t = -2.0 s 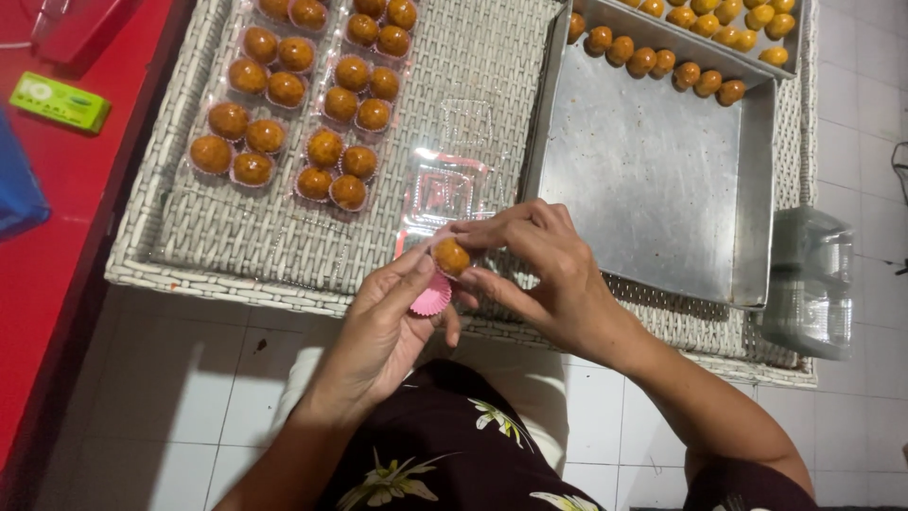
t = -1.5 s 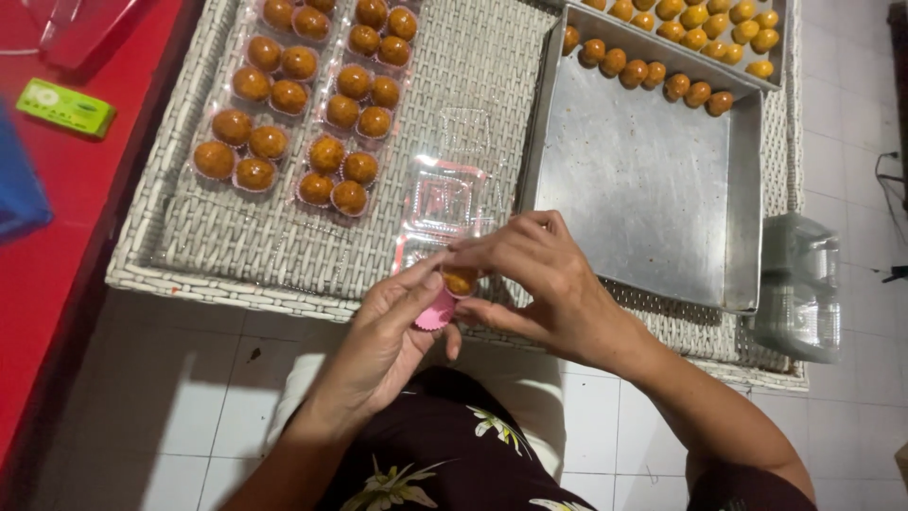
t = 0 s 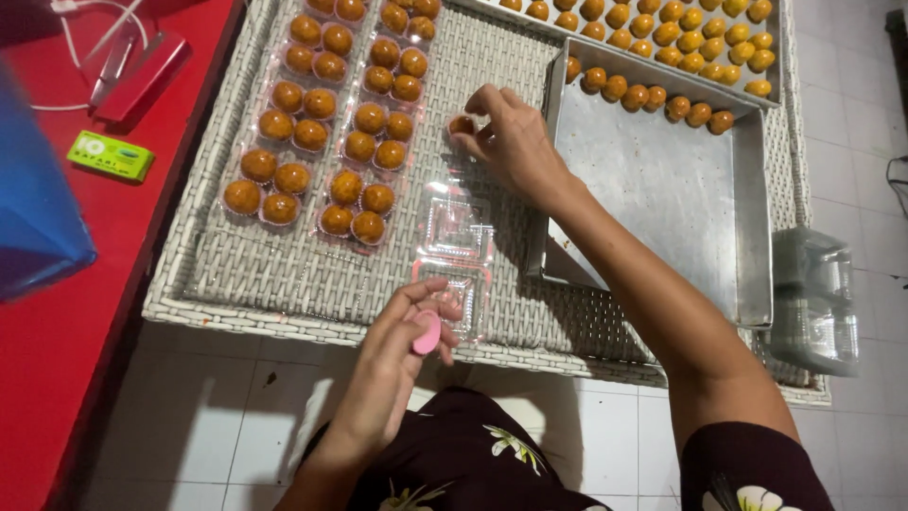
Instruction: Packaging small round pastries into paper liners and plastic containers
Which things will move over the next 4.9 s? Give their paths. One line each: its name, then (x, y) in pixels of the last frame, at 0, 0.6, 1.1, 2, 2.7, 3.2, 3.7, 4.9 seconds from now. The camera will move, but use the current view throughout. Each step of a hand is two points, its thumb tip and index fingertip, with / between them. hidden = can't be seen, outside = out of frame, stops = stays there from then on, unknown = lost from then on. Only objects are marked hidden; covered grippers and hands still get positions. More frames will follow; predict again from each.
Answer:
stack of pink paper liners: (424, 332) (453, 294) (479, 282) (474, 277) (471, 295) (457, 297) (441, 297) (462, 304)
round golden pastry: (572, 68) (572, 68) (572, 68) (572, 68) (572, 68) (572, 68) (577, 80) (481, 273)
single pale pink paper liner: hidden hidden hidden hidden (492, 268) (474, 268) (460, 268) (469, 289)
left hand: (426, 318)/(451, 286) (447, 276)/(462, 237) (480, 264)/(496, 226) (497, 294)/(495, 237) (476, 270)/(491, 251) (459, 268)/(473, 242) (443, 272)/(458, 243) (466, 282)/(474, 245)
right hand: (460, 137)/(475, 114) (460, 321)/(455, 296) (489, 302)/(478, 289) (476, 287)/(492, 276) (498, 283)/(511, 274) (576, 86)/(587, 59) (570, 87)/(577, 70) (485, 292)/(497, 270)

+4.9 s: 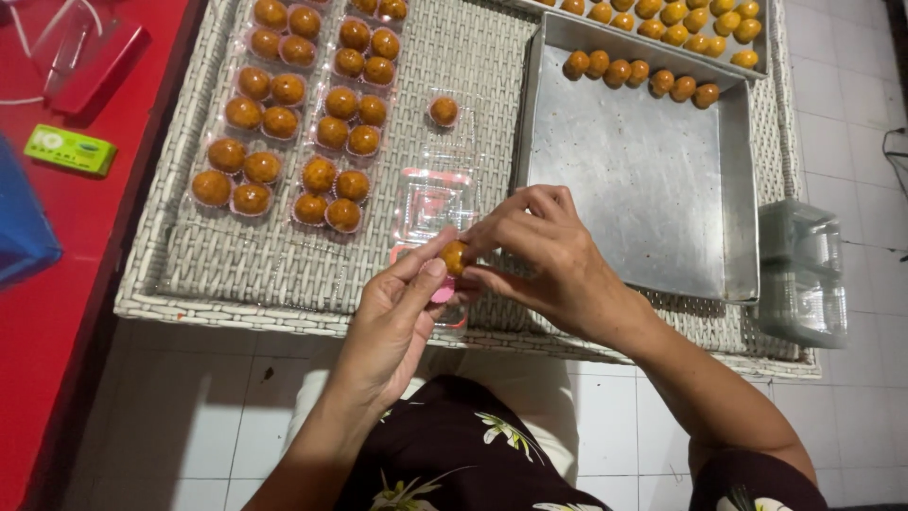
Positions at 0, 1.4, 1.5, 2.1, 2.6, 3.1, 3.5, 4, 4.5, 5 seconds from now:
stack of pink paper liners: (441, 291) (426, 295) (424, 297) (415, 295) (418, 296) (426, 314) (430, 321) (429, 322) (409, 311) (399, 308)
round golden pastry: (454, 257) (456, 273) (454, 274) (447, 268) (447, 261) (458, 268) (459, 286) (452, 287) (441, 278) (447, 276)
left hand: (443, 268)/(453, 230) (442, 273)/(458, 242) (441, 272)/(460, 243) (439, 277)/(450, 239) (445, 280)/(447, 241) (440, 279)/(462, 297) (439, 290)/(464, 251) (437, 290)/(465, 259) (437, 291)/(444, 250) (441, 298)/(438, 254)
right hand: (461, 277)/(472, 254) (472, 288)/(470, 255) (471, 286)/(468, 250) (459, 290)/(455, 255) (458, 287)/(451, 235) (462, 295)/(455, 247) (466, 311)/(449, 265) (464, 306)/(445, 262) (445, 299)/(440, 258) (444, 296)/(452, 262)

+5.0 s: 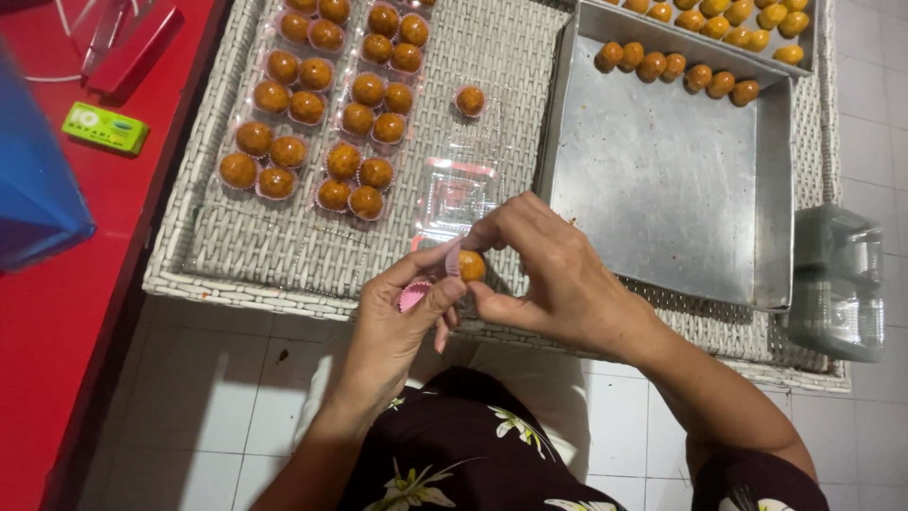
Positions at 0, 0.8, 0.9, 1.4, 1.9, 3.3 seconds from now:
round golden pastry: (470, 265) (457, 266) (457, 265) (487, 201) (509, 95) (503, 94)
single pale pink paper liner: (457, 263) (457, 280) (457, 279) (484, 211) (506, 103) hidden
left hand: (459, 289)/(457, 243) (438, 276)/(462, 249) (439, 278)/(463, 248) (437, 281)/(457, 269) (428, 279)/(425, 259) (468, 99)/(469, 97)
right hand: (463, 286)/(473, 252) (455, 302)/(438, 250) (454, 297)/(437, 251) (484, 223)/(482, 196) (504, 112)/(506, 92) (498, 114)/(498, 92)

